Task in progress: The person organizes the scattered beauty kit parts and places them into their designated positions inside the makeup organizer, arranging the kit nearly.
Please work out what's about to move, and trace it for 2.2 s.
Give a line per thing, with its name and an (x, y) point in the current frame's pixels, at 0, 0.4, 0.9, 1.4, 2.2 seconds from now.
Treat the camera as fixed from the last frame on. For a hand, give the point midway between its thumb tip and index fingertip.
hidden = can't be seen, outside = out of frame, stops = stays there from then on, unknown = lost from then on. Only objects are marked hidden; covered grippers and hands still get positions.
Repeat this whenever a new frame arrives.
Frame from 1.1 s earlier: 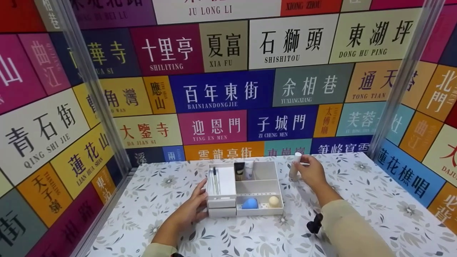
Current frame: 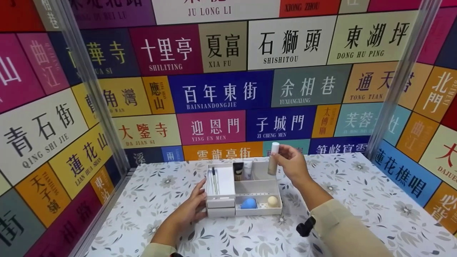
beige foundation bottle with white cap: (273, 159) (266, 161) (265, 165) (264, 168) (264, 172)
right hand: (278, 147) (271, 150) (268, 153) (268, 156) (268, 164)

